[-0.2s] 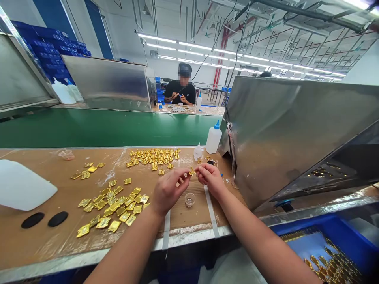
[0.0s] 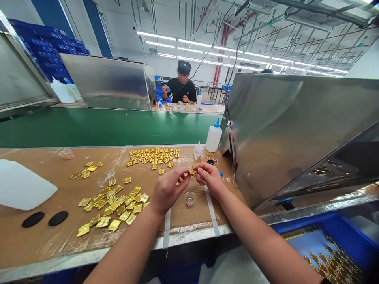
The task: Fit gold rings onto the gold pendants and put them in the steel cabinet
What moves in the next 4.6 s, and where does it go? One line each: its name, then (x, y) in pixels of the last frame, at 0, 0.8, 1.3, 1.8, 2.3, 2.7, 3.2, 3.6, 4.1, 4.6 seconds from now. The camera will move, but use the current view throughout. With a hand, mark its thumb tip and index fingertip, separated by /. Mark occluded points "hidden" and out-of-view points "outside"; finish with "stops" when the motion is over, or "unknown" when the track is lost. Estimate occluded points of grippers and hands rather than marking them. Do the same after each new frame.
gold pendant with ring attached: (192, 171) (196, 176) (194, 175) (172, 165) (173, 164) (179, 165) (183, 165) (185, 165) (184, 164) (186, 166)
thin glue applicator stick: hidden hidden hidden hidden hidden (192, 173) (191, 172) (191, 170) (190, 163) (194, 158)
left hand: (188, 178)/(190, 171) (189, 182)/(193, 176) (195, 181)/(190, 177) (177, 165)/(166, 168) (177, 165)/(167, 165) (181, 167)/(177, 164) (183, 169)/(183, 166) (181, 171)/(182, 167) (181, 170)/(181, 166) (181, 173)/(185, 170)
right hand: (197, 170)/(194, 170) (199, 174)/(191, 173) (196, 172)/(188, 171) (247, 169)/(235, 172) (225, 198)/(222, 200) (195, 178)/(192, 172) (191, 174)/(191, 174) (192, 170)/(192, 170) (193, 168)/(191, 165) (198, 164)/(195, 160)

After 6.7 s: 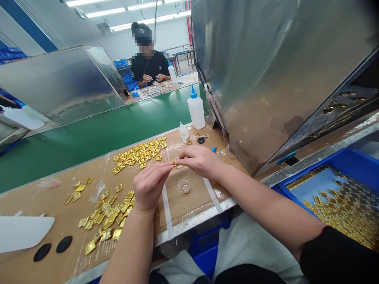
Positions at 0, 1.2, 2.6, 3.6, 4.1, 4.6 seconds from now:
gold pendant with ring attached: (175, 163) (130, 153) hidden hidden hidden hidden
thin glue applicator stick: (178, 160) (177, 157) (178, 149) (179, 155) (178, 161) (177, 159)
left hand: (171, 170)/(176, 168) (131, 155)/(132, 154) (141, 150)/(143, 148) (141, 199)/(138, 200) (145, 208)/(143, 205) (145, 210)/(144, 210)
right hand: (182, 161)/(176, 164) (179, 159)/(178, 159) (180, 151)/(179, 152) (180, 153)/(185, 156) (179, 159)/(188, 164) (179, 159)/(187, 163)

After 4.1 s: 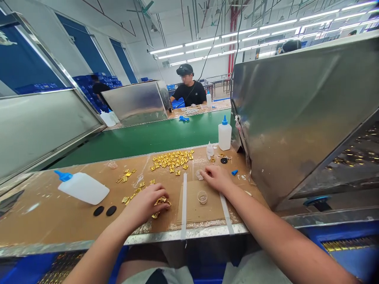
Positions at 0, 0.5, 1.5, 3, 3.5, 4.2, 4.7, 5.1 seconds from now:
square gold pendant: hidden (165, 203) (189, 162) (192, 167) (195, 169) stops
left hand: (168, 204)/(167, 201) (168, 205)/(167, 205) (192, 166)/(189, 161) (195, 169)/(194, 164) (198, 173)/(197, 167) stops
right hand: (202, 172)/(209, 178) (202, 171)/(208, 176) (202, 172)/(208, 177) (208, 165)/(213, 171) (208, 163)/(213, 170) (204, 164)/(210, 172) stops

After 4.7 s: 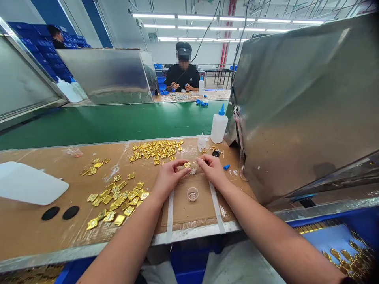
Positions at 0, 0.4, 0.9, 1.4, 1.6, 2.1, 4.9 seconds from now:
right hand: (196, 159)/(202, 167) (199, 158)/(203, 166) (197, 165)/(202, 170) (200, 158)/(206, 166) (197, 159)/(203, 167) (198, 160)/(204, 168) outside

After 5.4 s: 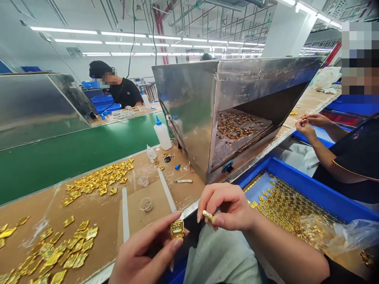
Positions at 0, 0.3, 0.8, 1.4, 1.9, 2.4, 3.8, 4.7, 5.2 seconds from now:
square gold pendant: hidden (176, 231) (175, 229) (170, 219) (168, 222) (164, 219) (170, 214) (167, 236) (157, 248)
gold ring: (208, 215) (204, 222) (202, 222) (181, 223) (182, 214) (173, 224) (171, 219) (169, 243) (156, 257)
right hand: (211, 228)/(209, 223) (208, 235)/(203, 228) (205, 235)/(200, 228) (182, 233)/(184, 235) (184, 213)/(185, 225) (176, 217)/(176, 231) (175, 211)/(168, 222) (191, 237)/(158, 253) (192, 262)/(144, 275)

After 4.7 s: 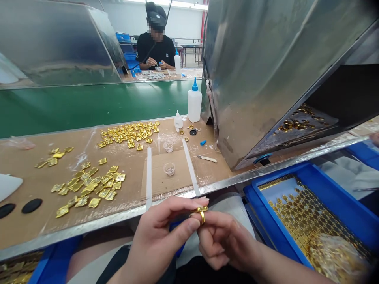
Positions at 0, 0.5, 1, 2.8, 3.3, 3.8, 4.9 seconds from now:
square gold pendant: (201, 210) (192, 218) (194, 218) (194, 217) (198, 222) (203, 223) (193, 214)
gold ring: (202, 217) (191, 227) (193, 227) (200, 215) (204, 219) (210, 219) (194, 207)
left hand: (194, 220)/(199, 209) (184, 230)/(196, 214) (187, 228)/(197, 216) (201, 231)/(198, 213) (208, 235)/(204, 216) (207, 237)/(206, 217) (196, 213)/(202, 213)
right hand: (231, 221)/(188, 221) (243, 254)/(175, 238) (266, 269)/(177, 240) (202, 233)/(213, 237) unknown

